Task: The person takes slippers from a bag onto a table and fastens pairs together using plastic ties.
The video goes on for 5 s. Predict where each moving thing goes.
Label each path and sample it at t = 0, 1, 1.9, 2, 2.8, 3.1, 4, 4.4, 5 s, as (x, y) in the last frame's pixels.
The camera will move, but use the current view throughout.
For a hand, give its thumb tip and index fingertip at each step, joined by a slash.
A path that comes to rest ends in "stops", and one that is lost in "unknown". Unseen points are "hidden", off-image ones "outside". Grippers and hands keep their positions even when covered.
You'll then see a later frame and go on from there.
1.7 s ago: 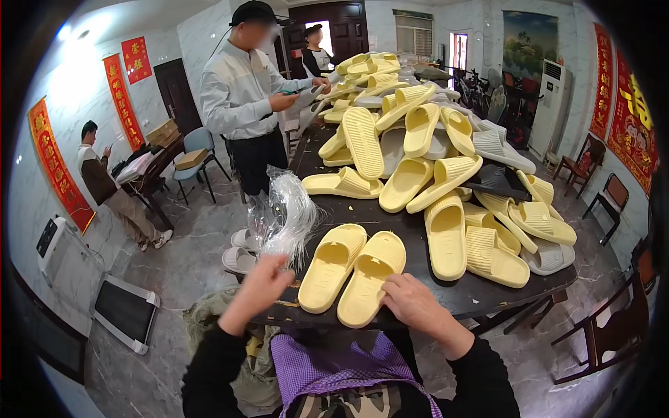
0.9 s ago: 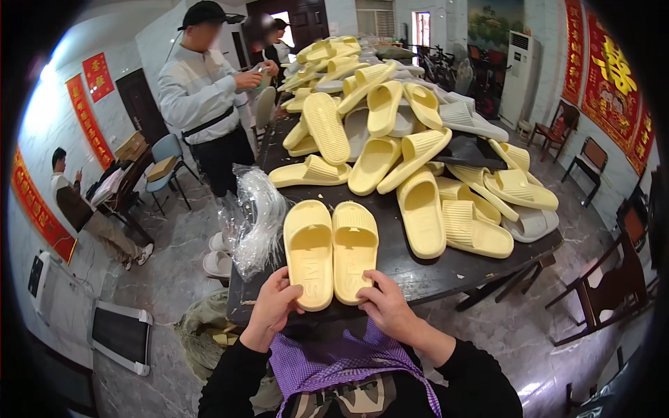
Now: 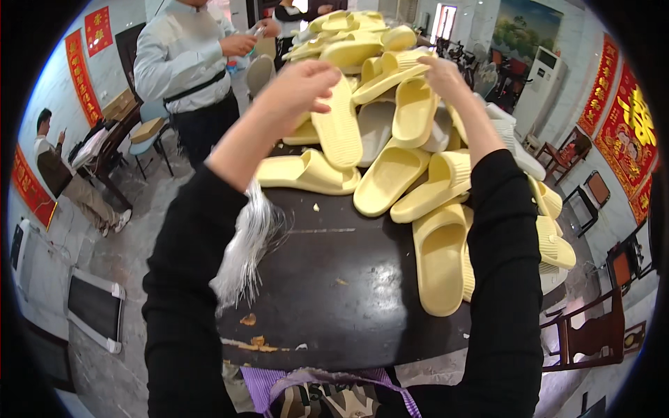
left hand: (340, 72)/(336, 71) (95, 383)/(79, 355) (249, 330)/(235, 328) (249, 332)/(235, 331) (242, 321)/(230, 315) (245, 316)/(236, 314) (197, 302)/(201, 297) (203, 301)/(205, 293) (206, 313)/(210, 311)
right hand: (427, 69)/(422, 58) (322, 330)/(309, 324) (348, 345)/(342, 339) (344, 344)/(339, 337) (322, 342)/(327, 338) (341, 345)/(337, 341) (318, 341)/(325, 335) (369, 353)/(369, 345) (355, 344)/(344, 340)

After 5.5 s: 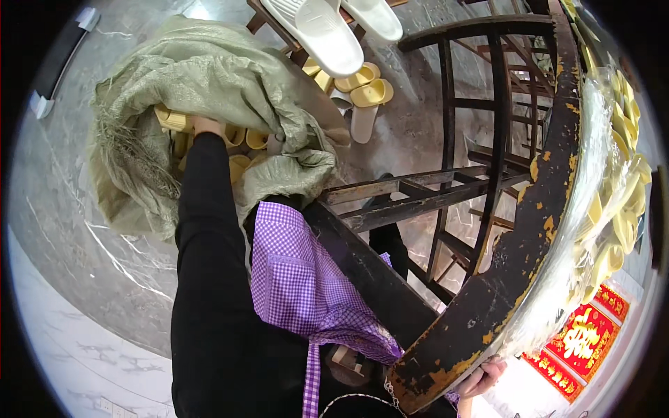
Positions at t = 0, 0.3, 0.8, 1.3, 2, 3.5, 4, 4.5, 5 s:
yellow slipper: hidden (206, 145) (254, 243) (487, 353) (520, 367) (498, 344) stops
yellow slipper: (176, 119) (177, 153) (159, 316) (501, 380) (519, 356) stops
clear plastic tie: hidden hidden hidden hidden hidden hidden (558, 218) (571, 221) (602, 232)
green woven sack: (212, 125) (208, 130) (187, 213) stops
left hand: (198, 85)/(205, 72) (172, 156)/(174, 147) (132, 350)/(117, 299) (500, 407)/(521, 372) (582, 299)/(576, 283) (540, 264)/(556, 241) (542, 260)/(557, 234) (540, 257)/(554, 231) (539, 252)/(548, 230)
right hand: (482, 367)/(483, 365) (480, 364)/(482, 361) (473, 385)/(489, 379) (492, 374)/(506, 355) (566, 349)/(572, 339) (555, 199)/(553, 199) (551, 229)/(551, 222) (572, 232)/(570, 225) (609, 253)/(610, 251)

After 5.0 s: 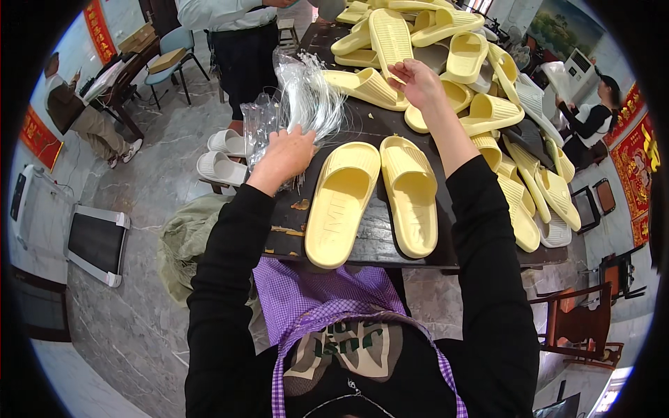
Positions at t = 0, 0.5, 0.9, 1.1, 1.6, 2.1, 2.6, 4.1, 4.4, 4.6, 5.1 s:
yellow slipper: (409, 196) (409, 196) (409, 196) (409, 196) (409, 196) (409, 196) (409, 196) (409, 196) (409, 196) (409, 196) (414, 215)
clear plastic tie: (366, 75) (403, 43) (412, 151) (399, 219) (375, 221) (364, 237) (401, 196) (399, 204) (421, 180) (423, 166) (409, 160)
left hand: (312, 148)/(309, 137) (307, 147)/(306, 138) (352, 129)/(351, 119) (382, 169)/(388, 167) (369, 181)/(381, 181) (357, 180)/(369, 184) (334, 170)/(340, 177) (390, 215)/(380, 218) (390, 208)/(385, 214) (389, 201)/(387, 206) (396, 197)/(395, 205)
right hand: (405, 61)/(401, 60) (434, 34)/(431, 35) (419, 146)/(428, 157) (391, 193)/(396, 202) (375, 225)/(379, 232) (378, 278)/(378, 279) (442, 213)/(437, 211) (415, 213)/(417, 210) (442, 174)/(438, 165) (441, 153)/(436, 148) (409, 154)/(408, 158)

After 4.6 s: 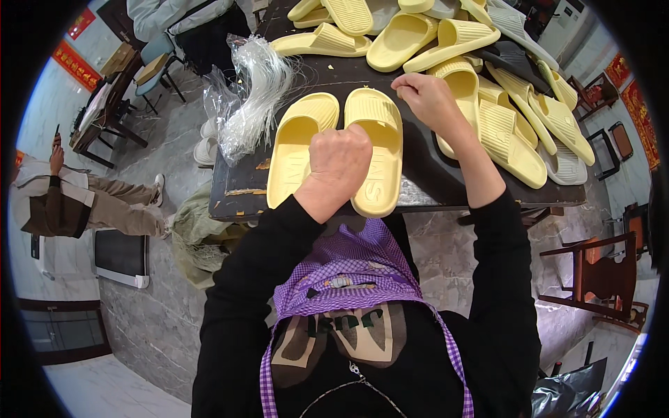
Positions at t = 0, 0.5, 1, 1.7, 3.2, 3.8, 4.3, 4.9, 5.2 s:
yellow slipper: (377, 152) (375, 153) (364, 153) (366, 159) stops
clear plastic tie: (383, 101) (371, 100) (356, 97) (355, 83) (332, 88) (325, 98) (320, 96) (321, 94) (324, 92)
left hand: (351, 144)/(349, 150) (359, 140)/(360, 148) (365, 142)/(364, 146) (285, 121)/(291, 127) (309, 130)/(302, 135) (297, 142)/(291, 149) (306, 126)/(303, 131) (306, 123)/(306, 129) (307, 121)/(307, 126)
right hand: (403, 84)/(397, 81) (374, 95)/(376, 100) (357, 96)/(362, 102) (369, 55)/(365, 59) (344, 84)/(342, 84) (334, 90)/(332, 90) (324, 97)/(323, 98) stops

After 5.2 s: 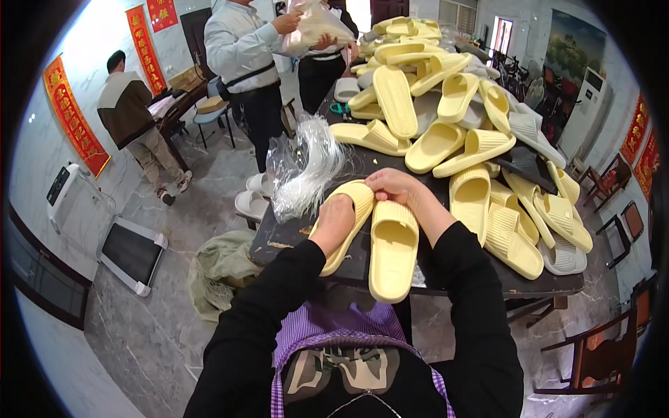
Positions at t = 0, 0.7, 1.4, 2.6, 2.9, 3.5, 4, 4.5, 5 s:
yellow slipper: (394, 247) (394, 247) (382, 239) stops
clear plastic tie: (365, 183) (365, 178) (382, 174) (386, 176) stops
left hand: (346, 204)/(345, 208) (348, 201)/(347, 206) (382, 176)/(382, 178) (383, 176)/(382, 177) (382, 175)/(379, 174) (383, 175)/(381, 173) (382, 176)/(380, 175) (384, 176)/(384, 177) (386, 179)/(385, 178)
right hand: (365, 188)/(362, 190) (366, 180)/(364, 183) (386, 167)/(382, 168) (389, 177)/(389, 178) (389, 176)/(389, 179) (389, 176)/(388, 177) (388, 176)/(388, 175) (389, 174)/(392, 167) (390, 177)/(392, 168)

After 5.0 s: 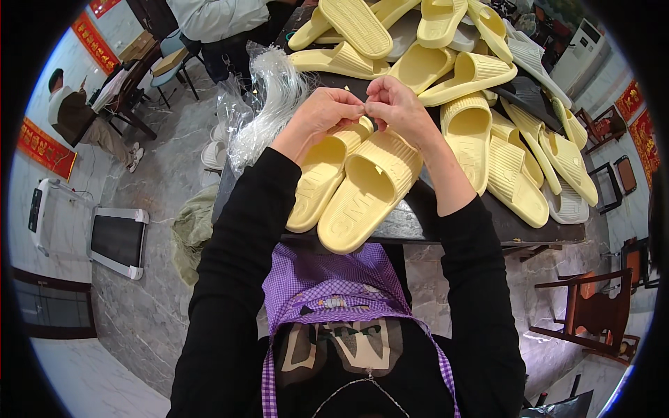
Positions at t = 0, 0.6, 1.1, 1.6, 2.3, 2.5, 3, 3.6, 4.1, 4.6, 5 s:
yellow slipper: (323, 173) (323, 176) (326, 172) (328, 175) outside outside hidden hidden hidden hidden hidden
yellow slipper: (368, 190) (370, 195) (371, 194) (375, 196) outside outside hidden hidden hidden hidden hidden
clear plastic tie: (366, 107) (369, 111) (383, 105) hidden hidden hidden hidden hidden hidden hidden hidden
green woven sack: (195, 233) (195, 233) (195, 233) (195, 233) (195, 233) (195, 233) (225, 231) (231, 221) (222, 216) stops
light grey slippers: hidden hidden hidden hidden hidden hidden (267, 227) (267, 227) (274, 225) (274, 231) (208, 257)
left hand: (363, 109)/(361, 108) (368, 118)/(366, 116) (367, 110)/(367, 110) (295, 216)/(285, 190) outside (243, 5)/outside (221, 242)/(223, 247) (211, 178)/(206, 170) (264, 207)/(265, 209) (259, 217)/(262, 210) (193, 271)/(197, 254)
right hand: (368, 106)/(370, 96) (372, 109)/(374, 101) (398, 100)/(397, 98) (381, 252)/(371, 225) outside (490, 17)/(486, 1) (345, 219)/(333, 211) (376, 227)/(366, 223) (376, 224)/(364, 221) (365, 224)/(354, 220) (338, 216)/(325, 201)

